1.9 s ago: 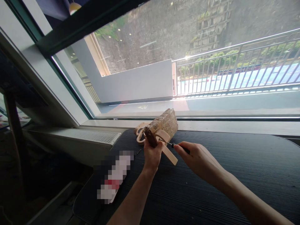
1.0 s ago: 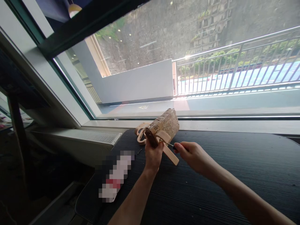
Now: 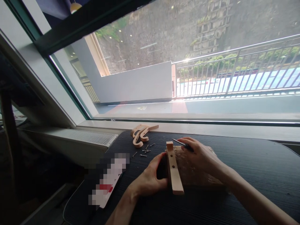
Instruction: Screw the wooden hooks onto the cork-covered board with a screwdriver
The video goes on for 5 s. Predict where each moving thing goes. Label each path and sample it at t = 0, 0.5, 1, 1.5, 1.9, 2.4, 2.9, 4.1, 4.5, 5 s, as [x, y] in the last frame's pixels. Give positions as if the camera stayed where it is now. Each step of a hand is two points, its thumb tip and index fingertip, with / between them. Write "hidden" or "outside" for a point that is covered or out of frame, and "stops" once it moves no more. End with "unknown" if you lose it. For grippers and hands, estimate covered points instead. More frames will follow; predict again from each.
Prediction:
cork-covered board: [197, 170] [199, 167] [200, 169] [202, 177] [197, 193] [193, 195] [192, 187] stops
wooden hook: [173, 167] [177, 169] [177, 171] [174, 163] [177, 153] [181, 156] stops
wooden hook: [139, 128] [139, 128] [139, 128] [139, 128] [139, 128] [139, 128] [135, 129] [159, 153] [183, 158] [191, 165]
black-handled screwdriver: [185, 146] [175, 145] [175, 146] [193, 141] [214, 154] [206, 158] [206, 156] [219, 173] [227, 178] [235, 172]
left hand: [169, 182]/[168, 152] [176, 180]/[170, 150] [178, 182]/[171, 151] [172, 181]/[168, 154] [166, 165]/[167, 154] [166, 162]/[166, 154] [135, 128]/[132, 126] [180, 161]/[172, 152] [188, 160]/[181, 148] [173, 170]/[174, 162]
right hand: [183, 146]/[177, 140] [170, 146]/[167, 142] [171, 147]/[168, 144] [191, 145]/[187, 140] [209, 158]/[203, 156] [199, 158]/[199, 151] [200, 159]/[198, 152] [202, 177]/[197, 153] [209, 172]/[204, 158] [214, 168]/[210, 161]

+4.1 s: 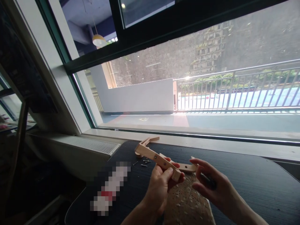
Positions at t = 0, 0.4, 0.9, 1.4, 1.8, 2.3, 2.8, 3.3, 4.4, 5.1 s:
wooden hook: [158, 160] [178, 165] [185, 173] [185, 188] [184, 195] [181, 180] stops
black-handled screwdriver: [206, 178] [212, 182] [220, 179] [215, 189] [215, 195] [207, 181] [206, 180] [206, 181] [202, 183] [200, 182]
left hand: [175, 166]/[169, 160] [181, 165]/[176, 156] [170, 175]/[171, 169] [167, 187]/[169, 179] [165, 189]/[167, 179] [169, 178]/[169, 171] [172, 177]/[170, 173] [171, 173]/[168, 171] [172, 171]/[173, 167] [170, 170]/[170, 168]
right hand: [193, 181]/[190, 161] [199, 177]/[195, 166] [204, 175]/[202, 170] [205, 191]/[207, 193] [206, 198]/[207, 200] [199, 183]/[198, 184] [200, 180]/[195, 177] [200, 179]/[194, 173] [204, 182]/[198, 168] [202, 180]/[196, 167]

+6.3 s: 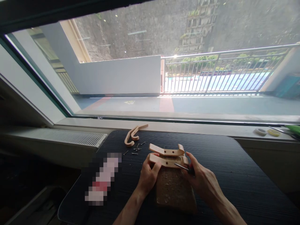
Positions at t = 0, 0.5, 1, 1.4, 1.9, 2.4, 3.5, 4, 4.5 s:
black-handled screwdriver: [187, 168] [212, 175] [214, 175] [213, 174] [215, 178] [216, 179] [216, 179] [216, 180] [213, 170]
small metal screw: hidden [132, 154] [134, 153] [141, 150] [171, 163] hidden hidden hidden hidden
left hand: [159, 161]/[159, 156] [131, 157]/[133, 156] [134, 155]/[135, 156] [139, 154]/[140, 154] [169, 162]/[172, 166] [172, 162]/[174, 166] [172, 162]/[174, 164] [175, 162]/[176, 164] [170, 163]/[173, 162]
right hand: [186, 168]/[185, 153] [204, 174]/[206, 165] [206, 173]/[207, 168] [207, 175]/[207, 168] [210, 177]/[207, 171] [212, 177]/[208, 171] [211, 177]/[208, 171] [211, 178]/[208, 170] [214, 173]/[206, 165]

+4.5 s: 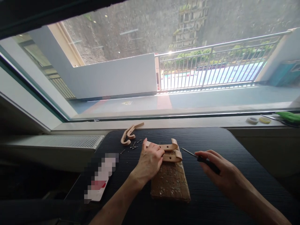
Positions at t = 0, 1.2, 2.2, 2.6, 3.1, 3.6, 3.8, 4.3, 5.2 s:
black-handled screwdriver: [201, 159] [167, 153] [160, 151] [159, 151] [158, 149] stops
left hand: [163, 156]/[165, 155] [159, 155]/[161, 157] [158, 156]/[160, 158] [158, 156]/[160, 159] [158, 157]/[161, 157] [157, 159]/[159, 157] [156, 157]/[157, 158] [158, 158]/[160, 158] [158, 156]/[160, 156]
right hand: [201, 162]/[195, 155] [169, 152]/[168, 155] [163, 149]/[165, 154] [162, 149]/[162, 153] [160, 150]/[160, 152] [159, 149]/[160, 153] [158, 149]/[160, 153] [158, 151]/[159, 153] [158, 149]/[156, 149]

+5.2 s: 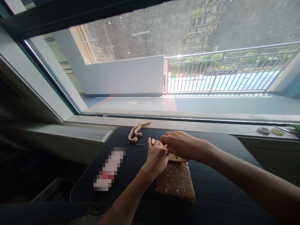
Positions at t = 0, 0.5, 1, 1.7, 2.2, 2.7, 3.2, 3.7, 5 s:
right hand: [168, 147]/[167, 147] [172, 144]/[170, 147] [171, 146]/[168, 145] [172, 144]/[168, 146] [172, 145]/[170, 147] [169, 144]/[169, 145] [168, 146]/[170, 145] [172, 144]/[169, 145] [172, 147]/[174, 151]

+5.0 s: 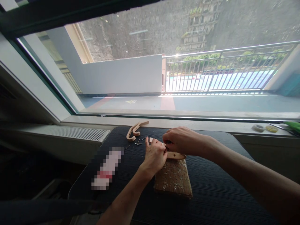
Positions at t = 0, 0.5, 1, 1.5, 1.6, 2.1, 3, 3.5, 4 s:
right hand: [169, 144]/[171, 148] [167, 142]/[171, 146] [167, 141]/[169, 143] stops

